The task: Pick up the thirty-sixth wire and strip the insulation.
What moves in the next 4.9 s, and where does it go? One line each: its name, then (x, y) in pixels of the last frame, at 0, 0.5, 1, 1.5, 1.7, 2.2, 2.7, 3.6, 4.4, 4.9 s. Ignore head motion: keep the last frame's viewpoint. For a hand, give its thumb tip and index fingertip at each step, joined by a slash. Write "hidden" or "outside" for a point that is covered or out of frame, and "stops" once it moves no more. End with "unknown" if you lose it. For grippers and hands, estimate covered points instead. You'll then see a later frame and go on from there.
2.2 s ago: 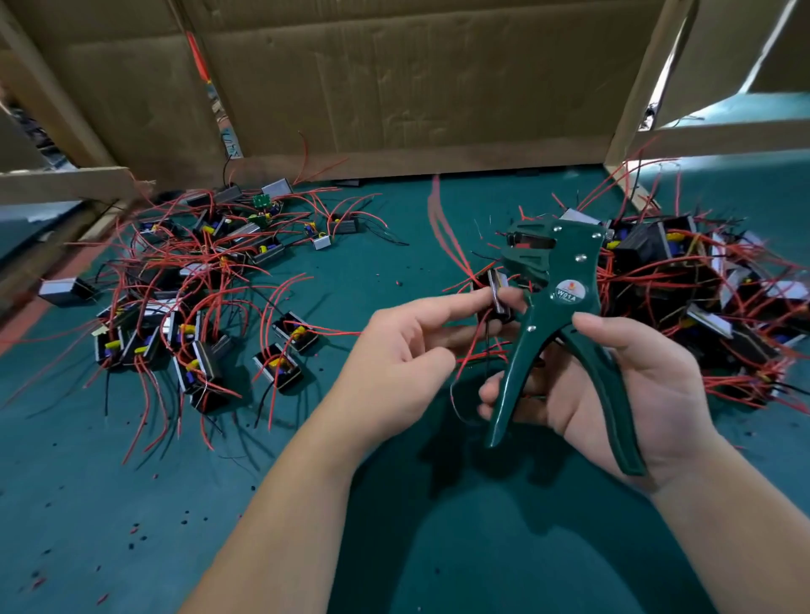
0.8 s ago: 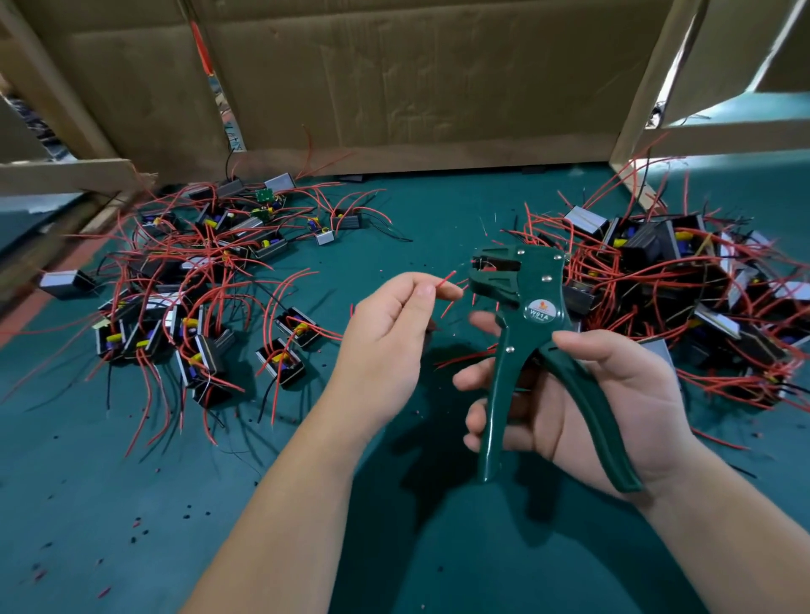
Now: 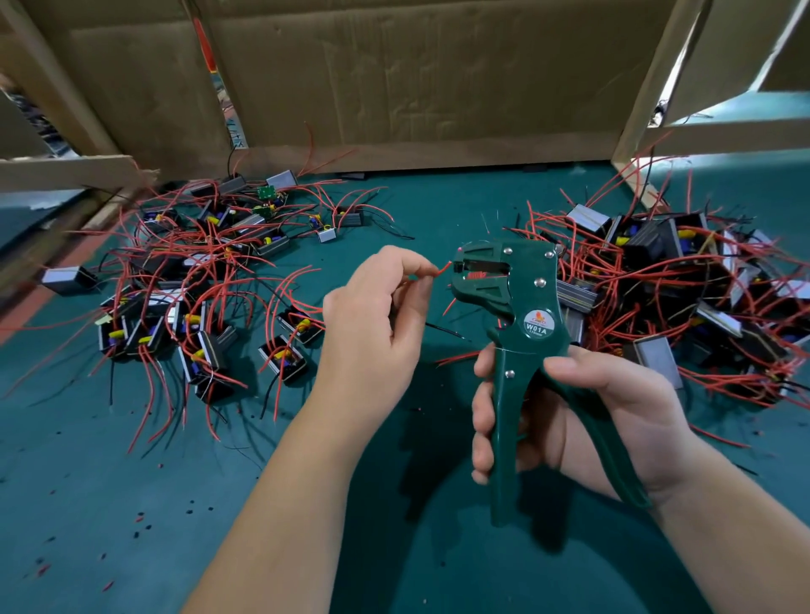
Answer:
green wire stripper: (530, 337) (519, 341) (523, 345) (527, 348) (539, 339) (561, 322) (547, 329) (520, 349) (530, 338) (480, 361)
black module with red wires: hidden hidden hidden hidden hidden (405, 350) (424, 354) hidden (424, 353) (452, 334)
left hand: (426, 276)/(441, 275) (433, 280)/(444, 285) (429, 282)/(441, 281) (423, 281)/(439, 282) (430, 293)/(436, 295) (452, 366)/(428, 358) (465, 321)/(463, 281) (435, 294)/(439, 304) (415, 281)/(438, 290) (342, 231)/(401, 286)
right hand: (544, 375)/(467, 370) (526, 390)/(458, 378) (511, 395)/(472, 386) (494, 364)/(482, 392) (492, 340)/(495, 385) (552, 330)/(506, 342) (547, 339)/(494, 353) (521, 383)/(467, 392) (517, 332)/(469, 370) (467, 400)/(425, 381)

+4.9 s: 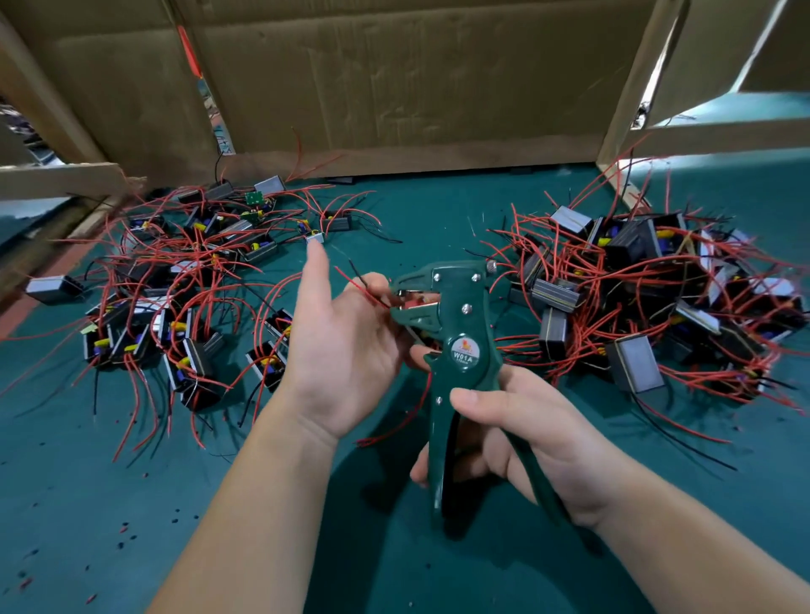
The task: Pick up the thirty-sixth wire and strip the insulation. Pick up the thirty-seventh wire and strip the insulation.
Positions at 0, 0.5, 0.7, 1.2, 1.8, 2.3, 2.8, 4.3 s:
green wire stripper: (461, 365) (560, 300) (542, 309) (523, 321) (543, 305) (546, 306) (557, 304) (562, 300)
black module with red wires: (424, 339) (751, 259) (754, 269) stops
black module with red wires: (281, 327) hidden hidden hidden (458, 294) (466, 304) (480, 294) (417, 334)
left hand: (323, 237)/(383, 291) (342, 348)/(330, 303) (311, 329)/(319, 292) (336, 268)/(341, 245) (465, 361)/(483, 376) (387, 326)/(406, 255) (342, 312)/(341, 281) (432, 299)/(431, 309)
right hand: (446, 404)/(408, 385) (535, 328)/(560, 238) (518, 340)/(519, 262) (512, 355)/(479, 313) (567, 319)/(462, 286) (576, 324)/(478, 272) (595, 314)/(497, 265) (587, 328)/(477, 269)

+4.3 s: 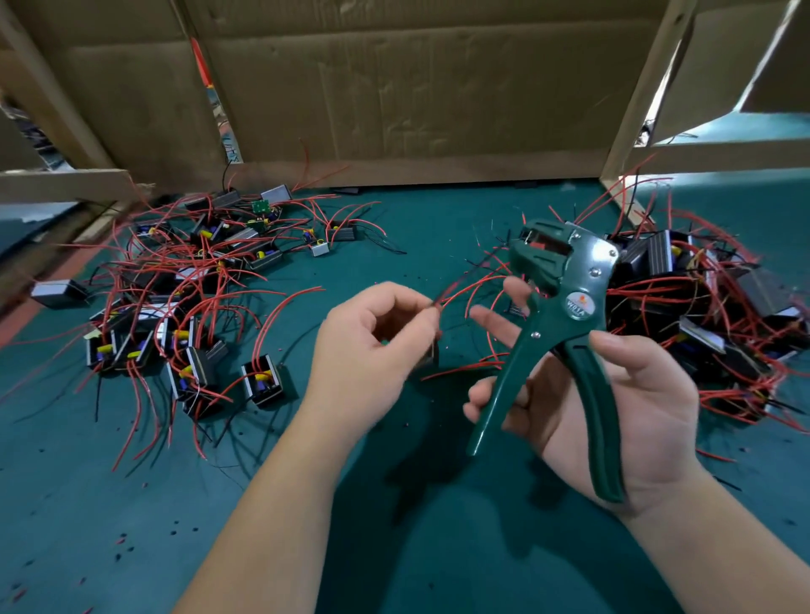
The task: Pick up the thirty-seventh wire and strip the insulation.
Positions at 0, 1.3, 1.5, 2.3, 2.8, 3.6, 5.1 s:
green wire stripper: (568, 319) (513, 358) (514, 360) (522, 364) (526, 363) (506, 364) (494, 362)
black module with red wires: (421, 348) (384, 376) (379, 376) hidden hidden hidden (423, 360)
left hand: (438, 313)/(437, 323) (410, 291)/(426, 298) (412, 296)/(428, 306) (419, 300)/(423, 307) (409, 279)/(426, 284) (412, 295)/(430, 311) (399, 294)/(421, 283)
right hand: (594, 349)/(483, 285) (526, 394)/(441, 394) (516, 395)/(451, 399) (509, 386)/(463, 405) (516, 356)/(471, 408) (520, 398)/(444, 402) (500, 397)/(413, 374)

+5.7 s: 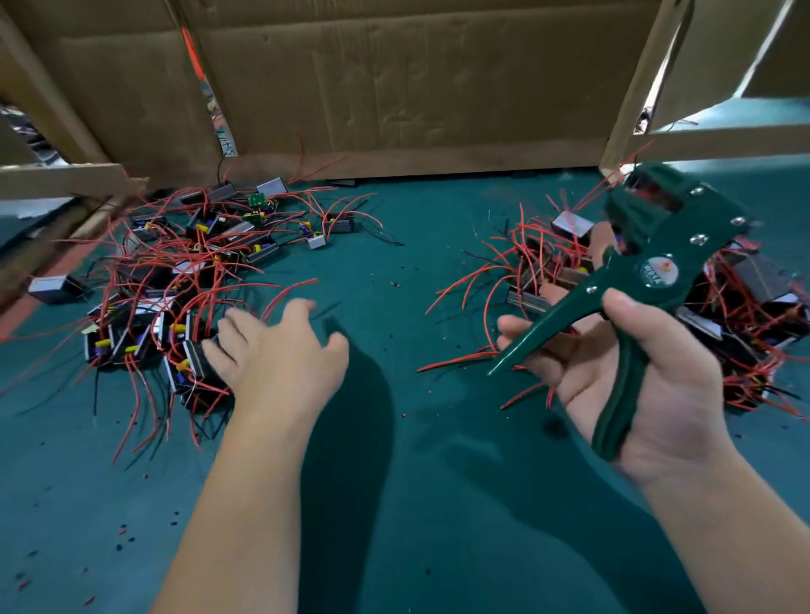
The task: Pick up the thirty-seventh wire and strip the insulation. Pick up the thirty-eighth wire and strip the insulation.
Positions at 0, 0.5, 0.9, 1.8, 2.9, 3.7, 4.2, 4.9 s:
green wire stripper: (639, 284) (566, 310) (528, 327) (474, 370) (527, 326) (506, 341) (496, 356) (505, 357)
black module with red wires: (333, 358) (389, 348) (397, 379) (375, 347) (421, 348) hidden hidden hidden
left hand: (329, 332)/(305, 305) (373, 289)/(368, 259) (388, 263)/(420, 274) (351, 295)/(374, 282) (455, 343)/(458, 342) (419, 293)/(433, 313) (414, 294)/(422, 301) (417, 301)/(414, 315)
right hand: (589, 297)/(553, 241) (566, 341)/(487, 281) (528, 365)/(451, 312) (474, 428)/(398, 394) (555, 363)/(447, 335) (531, 378)/(427, 364) (486, 412)/(439, 391) (471, 349)/(466, 402)

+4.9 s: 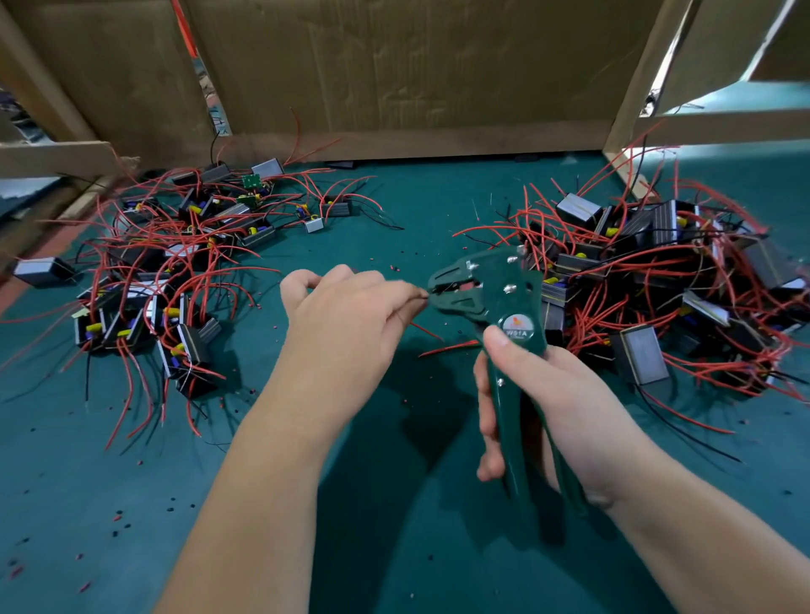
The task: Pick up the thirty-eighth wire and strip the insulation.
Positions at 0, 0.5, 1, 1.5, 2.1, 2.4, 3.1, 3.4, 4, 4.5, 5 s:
green wire stripper: (513, 342) (520, 328) (500, 344) (509, 344) (531, 322) (561, 295) (610, 279) (614, 282) (583, 306) (613, 295) (605, 288)
black module with red wires: (180, 349) (180, 349) (180, 349) (180, 349) (180, 349) (180, 349) (180, 349) (284, 344) (457, 336) (462, 341) (462, 341)
left hand: (421, 284)/(417, 299) (396, 258)/(398, 284) (409, 261)/(404, 291) (416, 263)/(413, 293) (431, 278)/(455, 286) (488, 363)/(500, 319) (303, 318)/(272, 279) (276, 315)/(242, 276) (414, 332)/(447, 250) (401, 362)/(399, 306) (411, 316)/(392, 322)
right hand: (478, 334)/(471, 388) (523, 348)/(464, 354) (481, 375)/(443, 377) (477, 353)/(456, 383) (548, 294)/(451, 325) (580, 269)/(479, 277) (594, 282)/(560, 229) (592, 285)/(552, 256) (575, 315)/(511, 247) (590, 309)/(539, 237) (610, 288)/(530, 248)

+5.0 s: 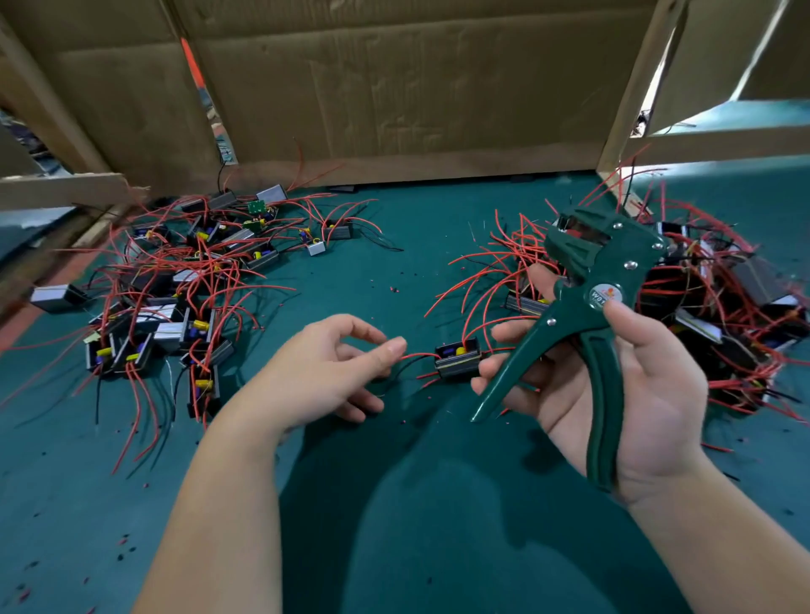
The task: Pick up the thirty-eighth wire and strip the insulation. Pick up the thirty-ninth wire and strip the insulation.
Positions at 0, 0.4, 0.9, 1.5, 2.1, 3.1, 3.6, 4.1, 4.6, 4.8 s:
green wire stripper: (590, 310) (581, 310) (573, 314) (524, 336) (482, 365) (504, 363) (536, 334) (510, 347) (503, 354) (494, 365)
black module with red wires: (457, 361) (457, 361) (452, 351) (388, 344) (382, 366) (397, 373) (396, 367) (396, 361) hidden hidden
left hand: (406, 339)/(389, 344) (416, 385)/(436, 320) (427, 327)/(419, 280) (377, 278)/(391, 276) (403, 295)/(409, 293) (420, 302)/(421, 303) (449, 341)/(452, 343) (398, 291)/(403, 293) (415, 305)/(420, 311) (414, 303)/(421, 305)
right hand: (594, 310)/(518, 272) (587, 312)/(510, 272) (582, 309)/(503, 279) (542, 337)/(448, 313) (506, 369)/(406, 385) (498, 343)/(451, 403) (539, 349)/(449, 330) (498, 365)/(430, 364) (515, 379)/(436, 379) (505, 398)/(436, 403)

